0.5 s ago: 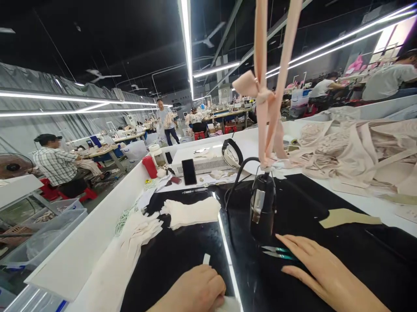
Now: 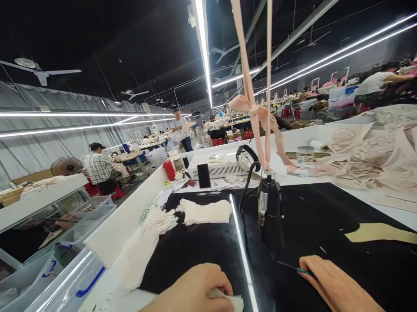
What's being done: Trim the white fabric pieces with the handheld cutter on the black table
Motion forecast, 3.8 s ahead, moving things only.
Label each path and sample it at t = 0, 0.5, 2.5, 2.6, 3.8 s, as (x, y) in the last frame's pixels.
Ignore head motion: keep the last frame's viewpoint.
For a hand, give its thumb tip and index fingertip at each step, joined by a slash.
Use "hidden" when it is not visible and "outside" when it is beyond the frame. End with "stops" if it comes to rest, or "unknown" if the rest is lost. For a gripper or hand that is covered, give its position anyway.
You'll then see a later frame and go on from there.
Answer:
white fabric piece: (229, 301) outside outside stops
teal thread snips: (297, 270) outside hidden (195, 308) (200, 311)
left hand: outside/(230, 303) outside outside outside outside
right hand: (299, 274)/(302, 277) outside/(250, 307) unknown

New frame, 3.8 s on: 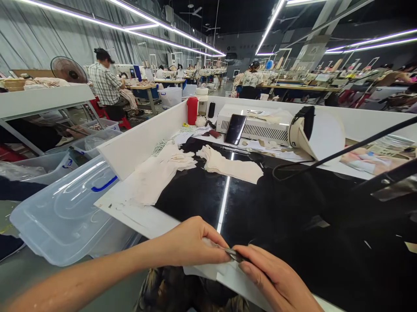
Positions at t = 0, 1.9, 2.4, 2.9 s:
white fabric piece: (225, 275) (233, 247) (206, 238) (231, 173)
teal thread snips: (237, 256) (320, 247) hidden hidden
left hand: (232, 260)/(232, 263) (237, 253)/(238, 251) (219, 227)/(218, 224) (217, 151)/(215, 154)

